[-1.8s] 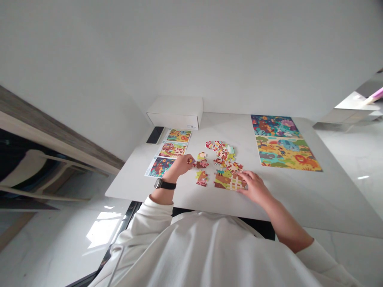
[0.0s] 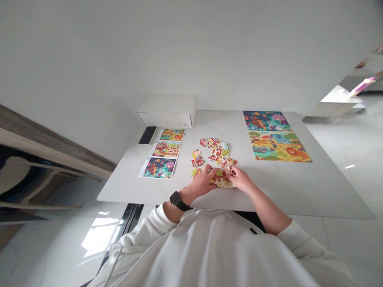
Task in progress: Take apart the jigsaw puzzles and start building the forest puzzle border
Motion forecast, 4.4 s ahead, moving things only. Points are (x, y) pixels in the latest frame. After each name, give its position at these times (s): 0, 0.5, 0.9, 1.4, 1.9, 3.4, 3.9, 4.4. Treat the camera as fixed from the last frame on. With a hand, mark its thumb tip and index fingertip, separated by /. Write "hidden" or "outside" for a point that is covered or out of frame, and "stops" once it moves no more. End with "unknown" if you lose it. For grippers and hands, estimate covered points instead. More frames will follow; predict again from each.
left hand: (214, 187)/(220, 170) (210, 179)/(214, 166) (208, 162)/(207, 150) (221, 186)/(217, 177) (216, 174)/(216, 167) (203, 150)/(202, 141) (214, 144)/(211, 139) (210, 144)/(209, 138)
right hand: (227, 176)/(225, 171) (231, 167)/(232, 160) (226, 161)/(225, 154) (230, 182)/(228, 176) (224, 172)/(224, 169) (228, 158)/(227, 151) (217, 149)/(218, 144) (215, 146)/(216, 140)

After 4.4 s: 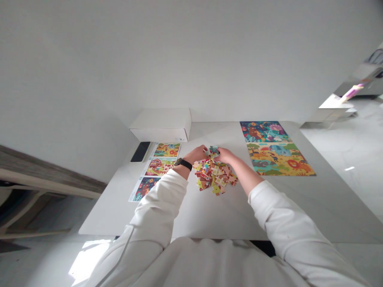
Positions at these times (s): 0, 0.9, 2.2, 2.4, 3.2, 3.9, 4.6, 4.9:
left hand: (208, 158)/(207, 151) (208, 167)/(206, 164) (210, 163)/(209, 157) (209, 162)/(209, 155) (205, 148)/(205, 148) (199, 165)/(201, 163) (212, 181)/(212, 166) (214, 196)/(208, 168)
right hand: (213, 160)/(214, 154) (214, 164)/(216, 163) (218, 164)/(219, 157) (217, 165)/(217, 157) (221, 154)/(220, 151) (219, 170)/(217, 168) (221, 186)/(220, 168) (219, 190)/(218, 169)

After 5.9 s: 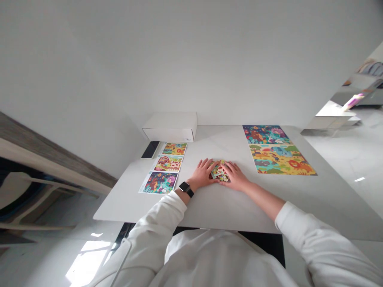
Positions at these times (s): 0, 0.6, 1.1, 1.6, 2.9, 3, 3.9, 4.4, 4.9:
red and yellow farm puzzle pieces: (220, 171) (217, 144) (216, 135) stops
yellow safari animal puzzle: (281, 159) (281, 159) (281, 159) (281, 159) (277, 158) (276, 162) (218, 181) stops
left hand: (219, 182)/(217, 162) (216, 151)/(215, 138) (216, 141)/(215, 129) (215, 135)/(213, 128) (262, 168)/(264, 159) (258, 171)/(261, 163) (196, 181)/(199, 173) (200, 170)/(202, 160) (207, 160)/(203, 162)
right hand: (220, 183)/(220, 164) (217, 152)/(217, 139) (217, 141)/(216, 130) (217, 136)/(219, 126) unknown

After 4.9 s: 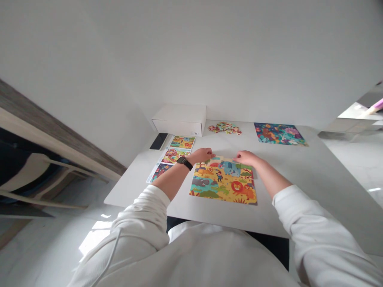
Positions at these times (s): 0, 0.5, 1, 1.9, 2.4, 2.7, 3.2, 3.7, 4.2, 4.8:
left hand: (215, 156)/(210, 157) (215, 157)/(215, 157) (216, 153)/(217, 154) (216, 161)/(216, 164) (218, 157)/(219, 157) (199, 168)/(199, 162) (200, 178)/(204, 161) (202, 170)/(202, 161) (209, 170)/(203, 157) (209, 158)/(205, 146)
right hand: (232, 160)/(236, 160) (232, 158)/(234, 161) (227, 153)/(231, 158) (226, 164)/(229, 166) (230, 159)/(230, 158) (249, 175)/(247, 170) (244, 185)/(240, 169) (245, 182)/(243, 169) (247, 176)/(245, 170) (252, 170)/(247, 168)

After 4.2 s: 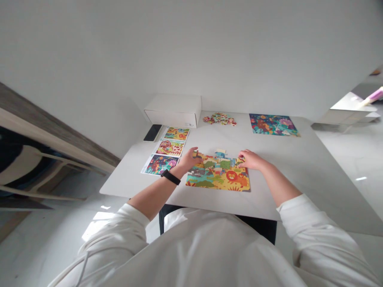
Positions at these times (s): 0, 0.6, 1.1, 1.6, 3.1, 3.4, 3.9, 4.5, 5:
yellow safari animal puzzle: (219, 172) (222, 169) (228, 170) (228, 168) (227, 168) (228, 170) (225, 169) stops
left hand: (203, 160)/(197, 148) (202, 149)/(199, 137) (224, 160)/(221, 148) (223, 152)/(219, 148) (223, 154)/(218, 146) (220, 157)/(220, 148) (202, 181)/(205, 168) (202, 182)/(204, 178) (209, 183)/(206, 179)
right hand: (239, 166)/(238, 160) (244, 160)/(240, 158) (244, 158)/(243, 158) (231, 158)/(231, 155) (233, 156)/(233, 150) (248, 167)/(246, 162) (242, 185)/(241, 170) (244, 187)/(241, 180) (245, 177)/(239, 174)

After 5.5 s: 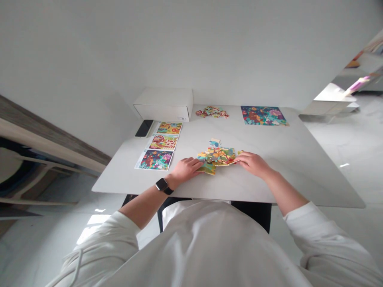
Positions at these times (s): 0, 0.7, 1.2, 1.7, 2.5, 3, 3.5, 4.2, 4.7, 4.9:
left hand: (202, 171)/(203, 166) (206, 168)/(212, 168) (221, 157)/(228, 151) (235, 170)/(232, 170) (216, 158)/(216, 155) (202, 154)/(203, 150) (192, 174)/(192, 166) (215, 164)/(218, 153) (210, 171)/(215, 159) (204, 163)/(213, 157)
right hand: (238, 162)/(233, 163) (243, 159)/(238, 161) (245, 161)/(240, 161) (233, 145)/(227, 142) (229, 155)/(221, 155) (221, 154)/(215, 149) (227, 177)/(225, 166) (232, 160)/(229, 149) (245, 162)/(244, 156) (245, 162)/(244, 152)

